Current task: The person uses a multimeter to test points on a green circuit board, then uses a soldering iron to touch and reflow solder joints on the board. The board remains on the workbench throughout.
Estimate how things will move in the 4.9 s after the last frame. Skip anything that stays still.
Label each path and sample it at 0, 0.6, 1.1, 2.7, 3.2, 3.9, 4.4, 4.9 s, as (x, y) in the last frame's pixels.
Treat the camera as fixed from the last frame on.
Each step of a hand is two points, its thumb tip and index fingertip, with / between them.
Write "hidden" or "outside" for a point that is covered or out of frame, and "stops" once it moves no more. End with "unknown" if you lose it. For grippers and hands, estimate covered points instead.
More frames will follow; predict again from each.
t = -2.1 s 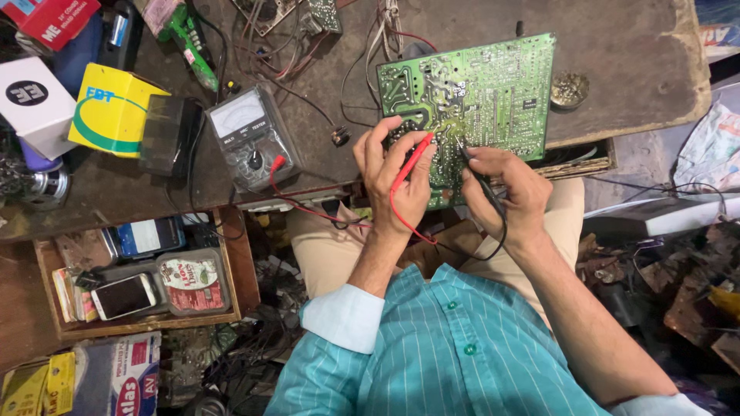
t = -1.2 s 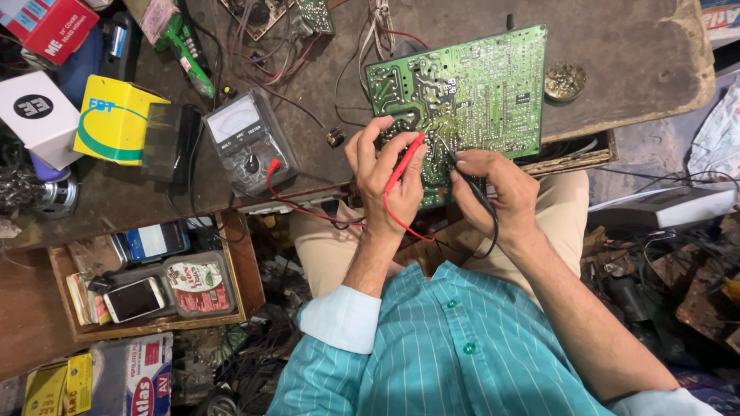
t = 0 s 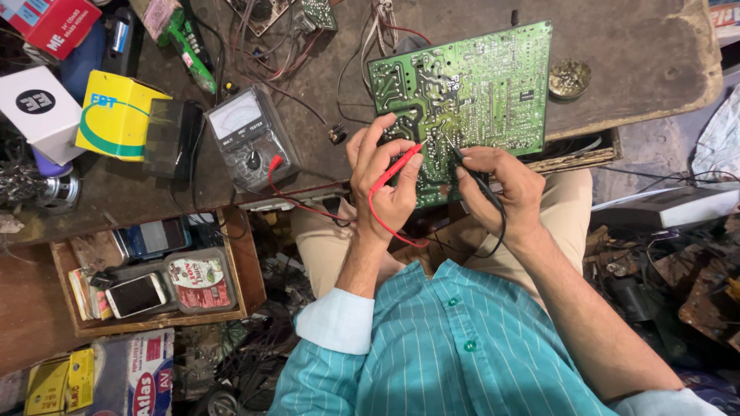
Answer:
red multimeter probe: (400, 164) (400, 165) (398, 168) (255, 206) (259, 173) (484, 254) (412, 173) (420, 70)
black multimeter probe: (478, 180) (477, 179) (473, 182) (238, 187) (228, 156) (533, 251) (532, 187) (517, 149)
left hand: (420, 157)/(409, 148) (419, 158)/(410, 149) (416, 159)/(408, 150) (278, 187)/(259, 176) (286, 150)/(265, 151) (501, 256)/(505, 245) (434, 175)/(431, 161) (448, 85)/(443, 76)

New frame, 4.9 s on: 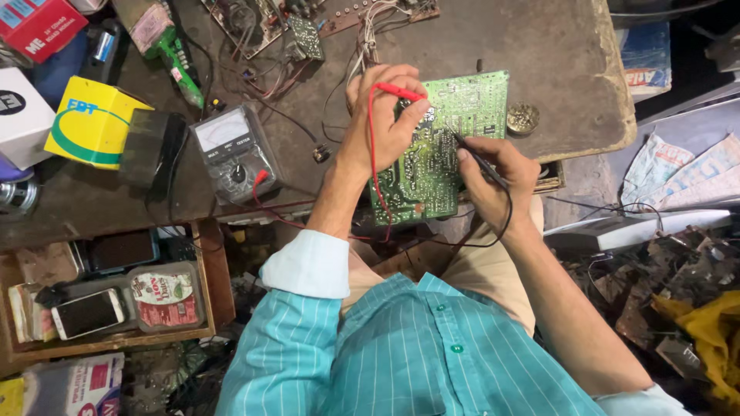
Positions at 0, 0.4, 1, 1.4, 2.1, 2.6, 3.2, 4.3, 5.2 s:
black multimeter probe: (482, 163) (474, 161) (465, 157) (461, 158) (459, 155) (470, 152) (467, 150) (468, 147) (446, 157)
right hand: (462, 153)/(472, 141) (455, 150)/(467, 141) (447, 145)/(457, 137) (445, 147)/(452, 140) (442, 144)/(449, 136) (452, 138)/(460, 132) (450, 138)/(458, 131) (448, 135)/(452, 130) (432, 145)/(438, 135)

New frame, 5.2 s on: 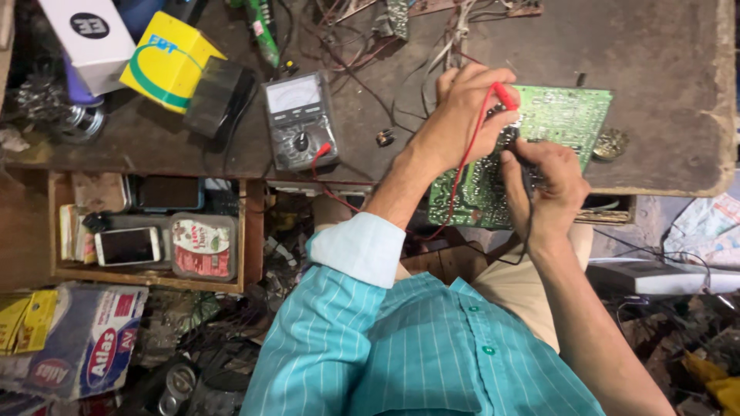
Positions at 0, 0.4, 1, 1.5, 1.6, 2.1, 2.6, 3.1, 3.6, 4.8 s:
red multimeter probe: (505, 96) (494, 85) (492, 86) (492, 87) (492, 88) (496, 89) (495, 91) (489, 89) (497, 93) (496, 100)
black multimeter probe: (524, 171) (529, 180) (522, 177) (541, 173) (549, 174) (543, 172) (538, 172) (539, 178) (536, 178) (531, 165)
right hand: (510, 155)/(522, 146) (518, 164)/(531, 160) (511, 160)/(521, 156) (529, 158)/(541, 156) (538, 156)/(551, 154) (531, 158)/(544, 154) (526, 156)/(536, 154) (525, 161)/(537, 159) (523, 162)/(536, 160) (516, 151)/(526, 150)

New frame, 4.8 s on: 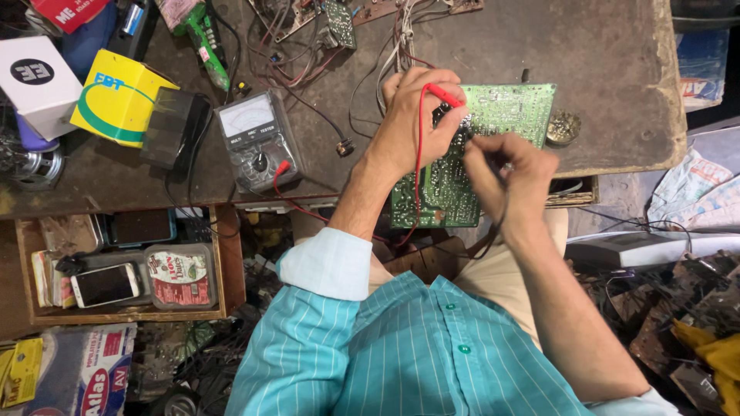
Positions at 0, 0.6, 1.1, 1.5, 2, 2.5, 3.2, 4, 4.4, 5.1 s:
red multimeter probe: (445, 96) (450, 96) (442, 94) (445, 97) (440, 123) (436, 136) (426, 113) (435, 119) (437, 117) (498, 246)
black multimeter probe: (488, 158) (509, 119) (510, 169) (510, 165) (506, 165) (504, 168) (499, 160) (498, 163) (495, 159) (510, 236)
left hand: (462, 115)/(460, 108) (465, 116)/(461, 107) (463, 116)/(456, 106) (465, 122)/(457, 110) (461, 137)/(457, 120) (461, 140)/(456, 128) (456, 120)/(446, 112) (459, 124)/(454, 111) (462, 125)/(454, 113) (479, 250)/(489, 233)
right hand: (472, 146)/(481, 144) (484, 120)/(488, 115) (493, 157)/(504, 146) (494, 153)/(505, 143) (490, 153)/(497, 144) (485, 156)/(491, 147) (479, 144)/(490, 143) (480, 144)/(486, 143) (477, 145)/(485, 143) (486, 249)/(490, 226)

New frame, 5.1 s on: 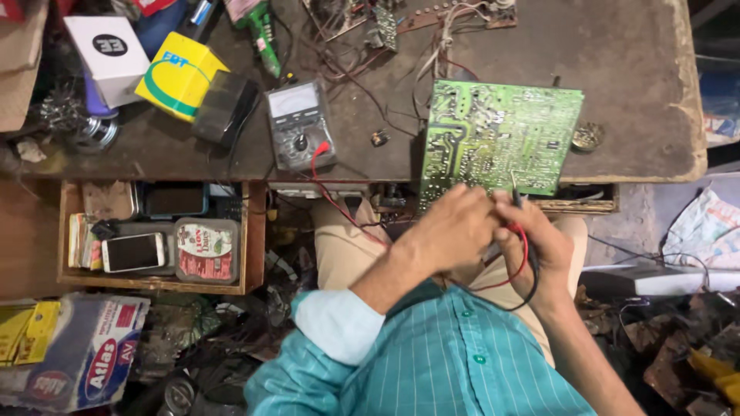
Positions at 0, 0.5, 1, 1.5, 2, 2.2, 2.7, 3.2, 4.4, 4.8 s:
red multimeter probe: (509, 226) (620, 209) (598, 271) (621, 261) (635, 254) (622, 240) (625, 207) (542, 234) (301, 180) (366, 166)
black multimeter probe: (520, 214) (576, 227) (628, 240) hidden hidden hidden hidden (566, 245) (522, 241) (540, 242)
grey analog multimeter: (301, 126) (301, 126) (301, 126) (301, 126) (303, 132) (323, 152) (328, 154) stops
left hand: (491, 233)/(500, 217) (442, 323)/(455, 290) (446, 383)/(471, 288) (360, 222)/(339, 191) (336, 136)/(273, 98) (355, 156)/(298, 116) (364, 152)/(301, 117) (471, 223)/(473, 179) (323, 166)/(321, 147) (389, 182)/(393, 168)
right hand: (499, 226)/(502, 205) (585, 218)/(586, 213) (636, 251)/(641, 242) (618, 226)/(616, 208) (677, 276)/(641, 266) (650, 256)/(629, 249) (629, 236)/(624, 222) (548, 240)/(535, 229) (515, 262)/(500, 218) (516, 261)/(509, 234)

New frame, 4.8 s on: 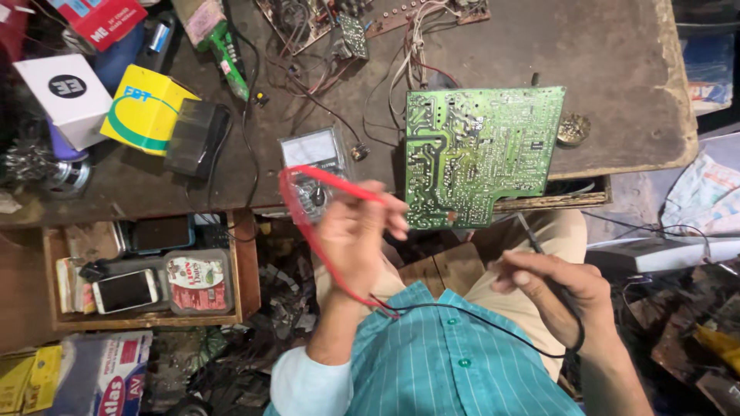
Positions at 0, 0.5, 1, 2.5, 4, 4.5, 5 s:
red multimeter probe: (350, 188) (524, 248) (419, 216) (417, 154) stops
black multimeter probe: (543, 257) (552, 246) (540, 233) (482, 187) (467, 178) (484, 187) (489, 189)
left hand: (376, 204)/(380, 188) (492, 273)/(491, 256) (447, 213)/(443, 196) (440, 145)/(430, 134) stops
right hand: (519, 278)/(509, 249) (521, 264)/(521, 254) (566, 247)/(523, 214) (465, 166)/(479, 165) (452, 166)/(464, 167) (463, 165)/(477, 168) (470, 169)/(487, 173)

